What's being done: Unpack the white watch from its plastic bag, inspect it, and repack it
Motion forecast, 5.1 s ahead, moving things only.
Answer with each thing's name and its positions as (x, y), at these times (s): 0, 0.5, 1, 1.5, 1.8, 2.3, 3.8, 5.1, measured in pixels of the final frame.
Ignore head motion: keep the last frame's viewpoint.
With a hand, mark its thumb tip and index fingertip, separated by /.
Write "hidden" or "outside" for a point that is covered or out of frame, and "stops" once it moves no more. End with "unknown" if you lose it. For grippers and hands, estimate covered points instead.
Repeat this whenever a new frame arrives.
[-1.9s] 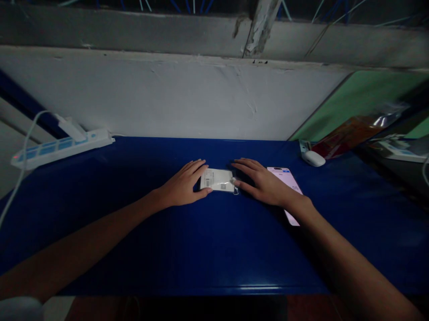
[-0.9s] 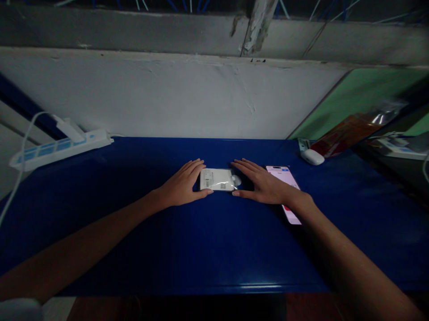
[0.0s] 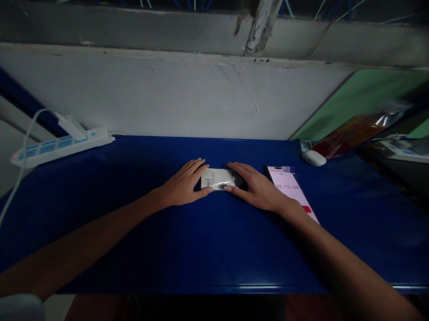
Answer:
white wristwatch: hidden hidden hidden hidden hidden hidden (238, 172) (221, 140)
clear plastic bag with white label: (219, 179) (219, 180) (218, 179) (216, 181) (214, 181) (212, 178) (212, 179) (209, 173)
left hand: (211, 190)/(211, 167) (210, 191)/(210, 170) (210, 189)/(210, 169) (205, 190)/(207, 172) (205, 189)/(211, 167) (210, 188)/(211, 169) (209, 190)/(213, 168) (227, 170)/(231, 180)
right hand: (226, 189)/(224, 166) (230, 179)/(222, 169) (235, 176)/(222, 168) (237, 181)/(229, 176) (233, 186)/(227, 171) (229, 185)/(225, 174) (244, 169)/(238, 169) (207, 132)/(196, 133)

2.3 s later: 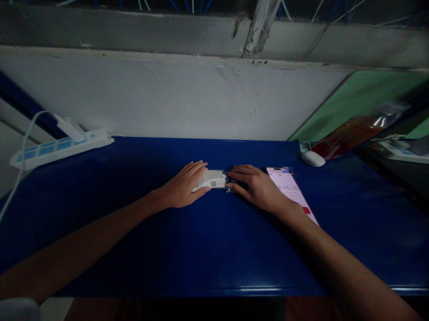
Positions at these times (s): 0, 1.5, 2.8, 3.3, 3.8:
white wristwatch: hidden (237, 173) (219, 141) (219, 152) (217, 154)
left hand: (209, 189)/(210, 170) (208, 191)/(212, 169) (225, 171)/(229, 182) (225, 177)/(235, 189) (223, 179)/(231, 191)
right hand: (228, 186)/(224, 175) (243, 170)/(237, 170) (205, 133)/(194, 135) (215, 141)/(199, 148) (221, 136)/(193, 151)

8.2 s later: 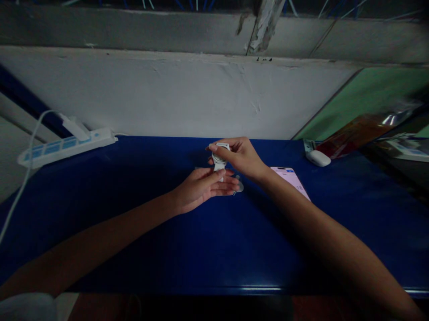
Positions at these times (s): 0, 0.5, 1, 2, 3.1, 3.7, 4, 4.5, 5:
white wristwatch: (219, 156) (221, 161) (221, 159) (215, 160) (237, 176) (233, 180) hidden hidden hidden
left hand: (227, 170)/(232, 176) (232, 178)/(237, 183) (230, 175)/(232, 186) (214, 169)/(217, 163) (217, 186)/(222, 171) (218, 188)/(221, 171) (217, 188)/(219, 170) (218, 190)/(219, 170) (215, 192)/(217, 169)
right hand: (208, 147)/(211, 157) (210, 142)/(209, 162) (225, 124)/(205, 147) (223, 164)/(212, 158) (249, 182)/(242, 176) (239, 185)/(230, 179) (236, 188)/(227, 177) (226, 206)/(223, 181) (240, 185)/(238, 177)

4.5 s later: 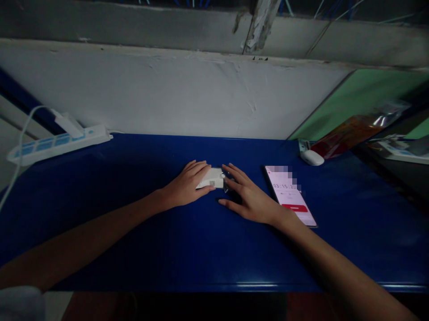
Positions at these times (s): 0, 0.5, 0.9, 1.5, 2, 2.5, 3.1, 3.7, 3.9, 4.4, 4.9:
clear plastic bag with white label: (210, 177) (211, 178) (211, 178) (210, 178) (210, 179) (211, 179) (211, 179) (216, 182) (219, 180) (226, 176) (220, 188)
left hand: (213, 188)/(214, 168) (210, 190)/(213, 167) (211, 190)/(214, 168) (212, 190)/(214, 168) (211, 190)/(214, 168) (211, 189)/(214, 169) (211, 190)/(214, 169) (211, 192)/(219, 173) (211, 188)/(220, 171) (213, 194)/(214, 162) (213, 210)/(217, 167)
right hand: (220, 204)/(218, 179) (235, 183)/(233, 176) (227, 194)/(219, 174) (224, 202)/(219, 174) (222, 203)/(220, 173) (213, 206)/(217, 175) (207, 205)/(213, 175) (231, 181)/(222, 173) (237, 179)/(229, 174) (242, 164)/(238, 167) (231, 178)/(222, 165)

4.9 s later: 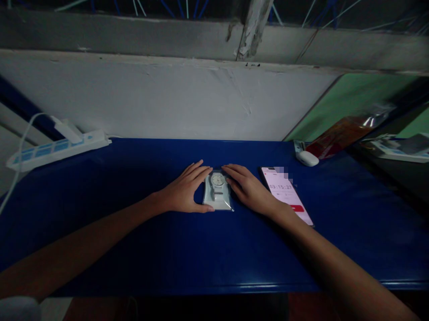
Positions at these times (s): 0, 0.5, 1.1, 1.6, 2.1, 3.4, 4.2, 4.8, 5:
white wristwatch: (218, 182) (216, 177) (216, 177) (216, 177) (219, 175) (222, 179) (222, 179) (221, 176) (222, 168)
clear plastic bag with white label: (218, 190) (215, 184) (215, 185) (215, 185) (214, 181) (214, 180) (214, 180) (214, 177) (216, 172)
left hand: (211, 212)/(214, 169) (211, 204)/(208, 166) (211, 204)/(208, 167) (210, 203)/(208, 167) (201, 186)/(208, 166) (206, 192)/(206, 167) (207, 194)/(207, 167) (206, 183)/(207, 170) (207, 185)/(207, 166)
right hand: (228, 180)/(219, 168) (220, 199)/(217, 167) (224, 202)/(222, 164) (225, 203)/(223, 165) (227, 181)/(229, 173) (231, 195)/(225, 165) (231, 195)/(227, 166) (233, 182)/(221, 175) (235, 174)/(227, 167)

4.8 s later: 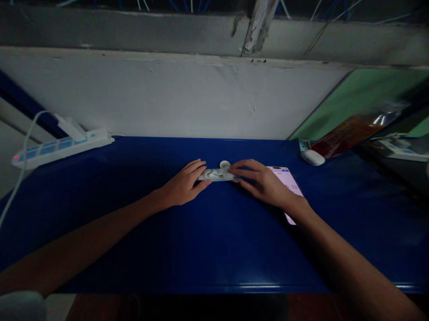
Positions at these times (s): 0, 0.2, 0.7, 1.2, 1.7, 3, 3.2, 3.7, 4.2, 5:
right hand: (237, 181)/(225, 174) (239, 174)/(231, 165) (237, 173)/(230, 161) (233, 189)/(230, 164) (233, 191)/(230, 164) (232, 176)/(223, 164) (234, 174)/(223, 163) (234, 179)/(225, 175) (232, 182)/(223, 173) (237, 183)/(231, 176)

